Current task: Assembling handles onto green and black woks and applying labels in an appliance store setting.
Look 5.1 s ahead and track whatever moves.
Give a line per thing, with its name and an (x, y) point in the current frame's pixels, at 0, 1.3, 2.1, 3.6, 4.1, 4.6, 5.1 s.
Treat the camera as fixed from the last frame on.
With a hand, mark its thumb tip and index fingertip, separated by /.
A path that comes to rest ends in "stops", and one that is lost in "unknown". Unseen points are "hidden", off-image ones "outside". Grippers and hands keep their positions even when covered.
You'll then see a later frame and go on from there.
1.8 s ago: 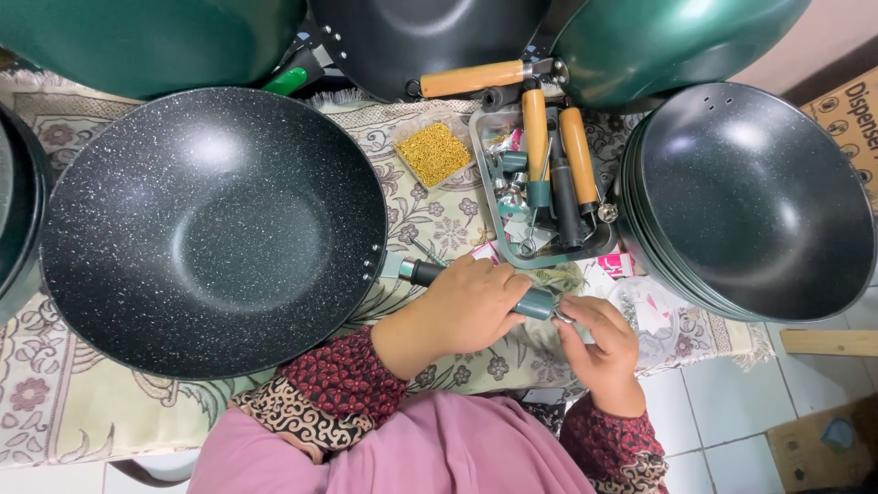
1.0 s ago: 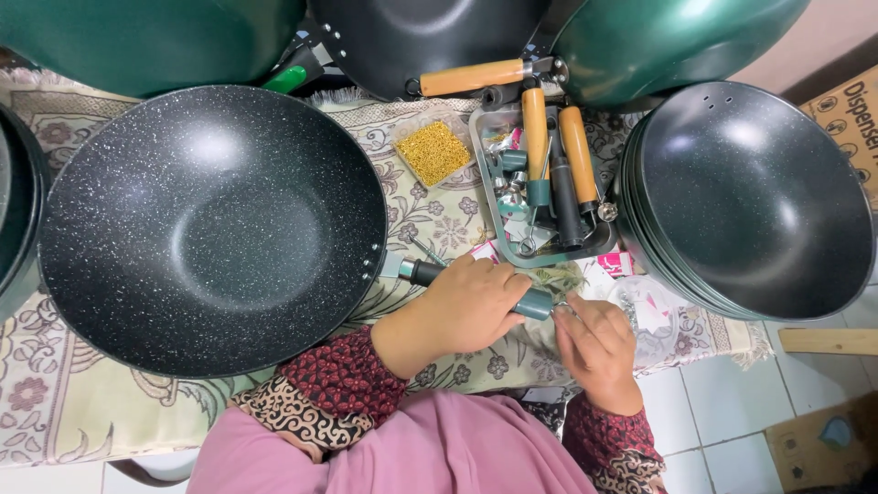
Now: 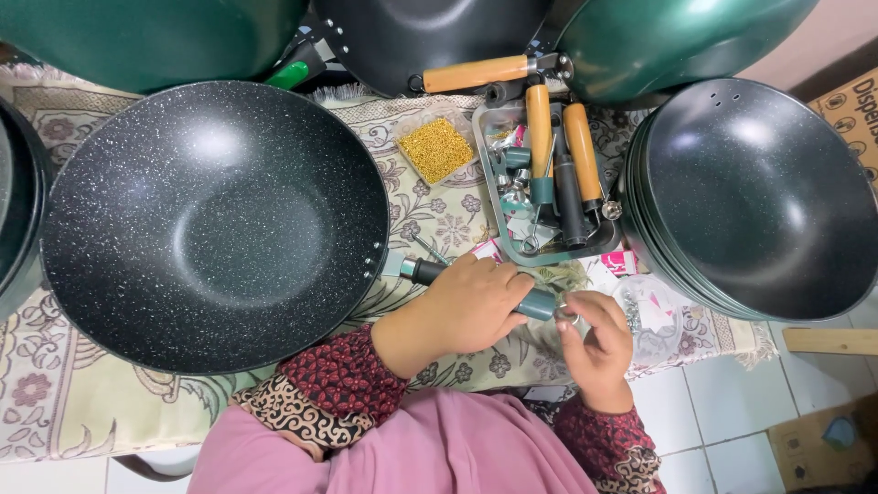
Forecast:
right hand: (558, 316)/(565, 298) (567, 306)/(570, 293) (561, 310)/(562, 300) (558, 306)/(559, 298) (559, 301)/(557, 293) (556, 321)/(557, 314) (563, 310)/(566, 300)

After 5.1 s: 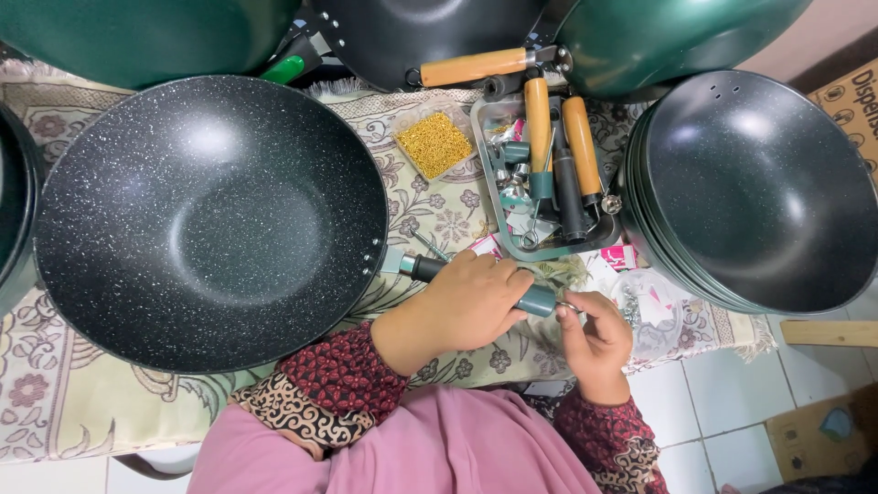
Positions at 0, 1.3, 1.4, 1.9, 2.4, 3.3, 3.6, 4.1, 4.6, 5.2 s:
right hand: (564, 305)/(567, 294) (556, 316)/(557, 310) (557, 315)/(558, 309) (562, 305)/(571, 291) (562, 298)/(566, 287) (559, 313)/(564, 305) (563, 306)/(570, 293) (566, 300)/(574, 290) (556, 315)/(562, 309) (562, 301)/(571, 289)

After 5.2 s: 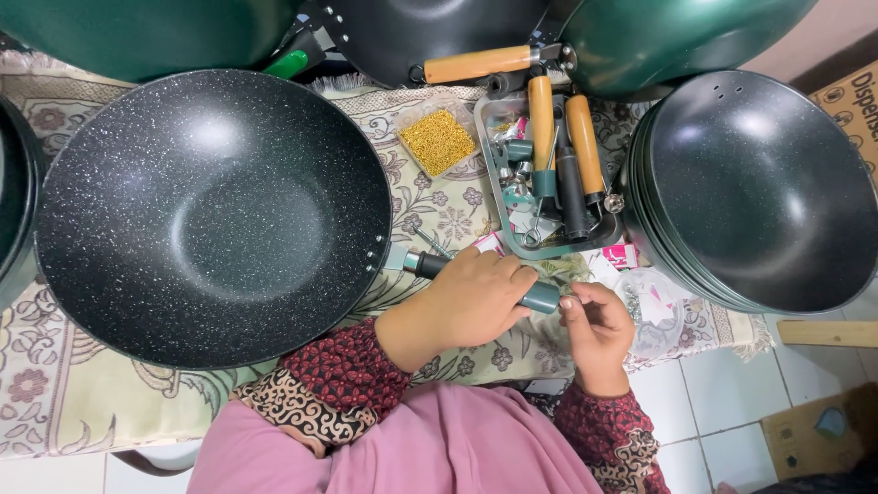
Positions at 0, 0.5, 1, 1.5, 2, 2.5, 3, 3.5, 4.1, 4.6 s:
right hand: (564, 298)/(573, 287) (567, 299)/(580, 284) (560, 311)/(562, 306) (561, 309)/(567, 298) (567, 301)/(573, 285) (566, 296)/(570, 285) (563, 313)/(567, 307) (564, 312)/(568, 302) (573, 309)/(577, 297) (573, 304)/(575, 298)

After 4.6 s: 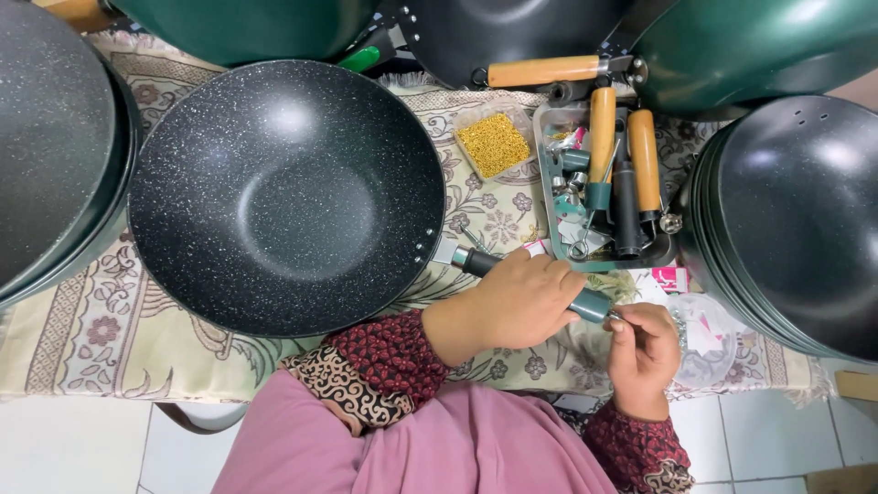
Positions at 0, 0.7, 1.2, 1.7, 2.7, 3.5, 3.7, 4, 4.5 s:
metal hanging ring screw: (616, 317) (612, 315) (615, 306) (625, 278) (627, 280) hidden hidden hidden (634, 295)
left hand: (578, 316)/(569, 284) (576, 312)/(570, 280) (551, 315)/(573, 274) (510, 323)/(525, 296) (495, 318)/(513, 295) (492, 318)/(504, 290) stops
right hand: (621, 321)/(623, 315) (619, 315)/(623, 312) (624, 311)/(632, 308) (628, 281)/(633, 278) (633, 284)/(632, 272) (501, 147)/(512, 157) (491, 148)/(498, 149) (497, 141)/(490, 147) (533, 103)/(527, 101)

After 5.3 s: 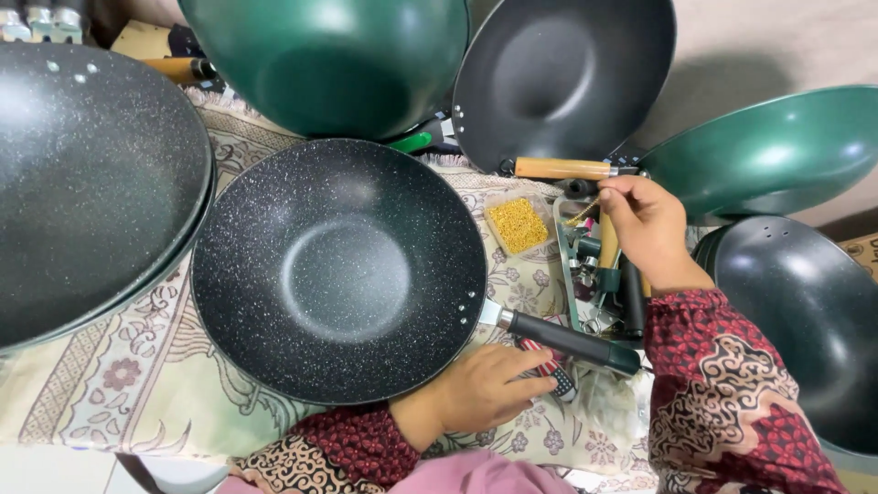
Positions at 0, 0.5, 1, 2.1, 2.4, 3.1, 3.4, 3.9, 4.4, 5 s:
short gold ball chain: (583, 211) (554, 219) (577, 313) (573, 401) (563, 406) (544, 393) (558, 402) (553, 403) (549, 401) (543, 401)
left hand: (533, 399)/(551, 383) (532, 391)/(547, 380) (539, 379)/(545, 343) (549, 396)/(551, 396) (547, 395)/(549, 396) (547, 396)/(547, 395) (550, 404)/(553, 397) (543, 400)/(545, 400) (540, 401)/(539, 399) (534, 399)/(533, 400)
right hand: (607, 193)/(603, 186) (573, 204)/(568, 204) (617, 287)/(603, 279) (648, 401)/(641, 397) (601, 408)/(592, 407) (555, 407)/(553, 404) (567, 408)/(559, 407) (569, 408)/(555, 407) (563, 409)/(552, 402) (558, 408)/(548, 417)

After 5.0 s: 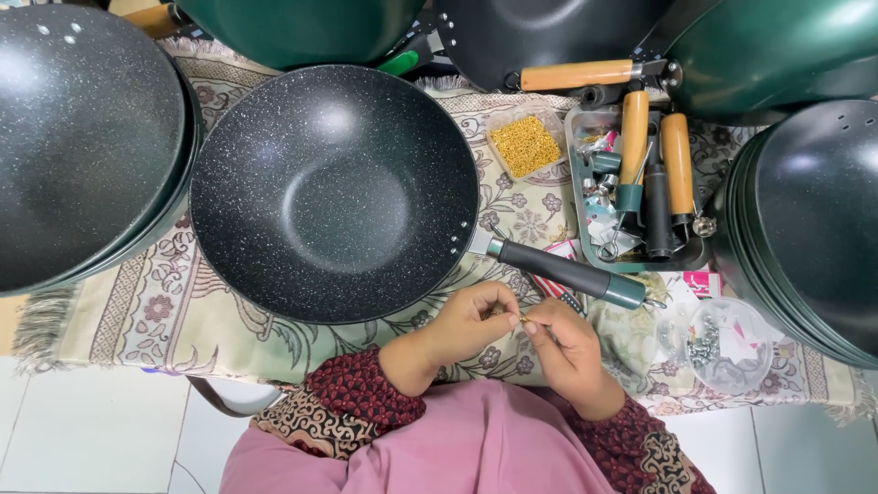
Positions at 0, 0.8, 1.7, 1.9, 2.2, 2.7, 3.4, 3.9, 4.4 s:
short gold ball chain: (521, 318) (519, 316) (521, 316) (528, 315) (538, 317) (600, 338) (629, 295) (621, 311) (583, 326)
left hand: (516, 318)/(514, 319) (516, 315)/(516, 310) (517, 317)/(517, 317) (514, 317)/(516, 318) (520, 305)/(523, 305) (565, 119)/(585, 110) (598, 275)/(627, 280) (584, 320)/(606, 305) (581, 325)/(592, 327)
right hand: (532, 323)/(524, 333) (524, 318)/(518, 330) (524, 320)/(520, 332) (536, 313)/(531, 331) (549, 316)/(540, 321) (624, 332)/(614, 331) (667, 296)/(654, 290) (654, 310)/(642, 308) (586, 328)/(577, 325)

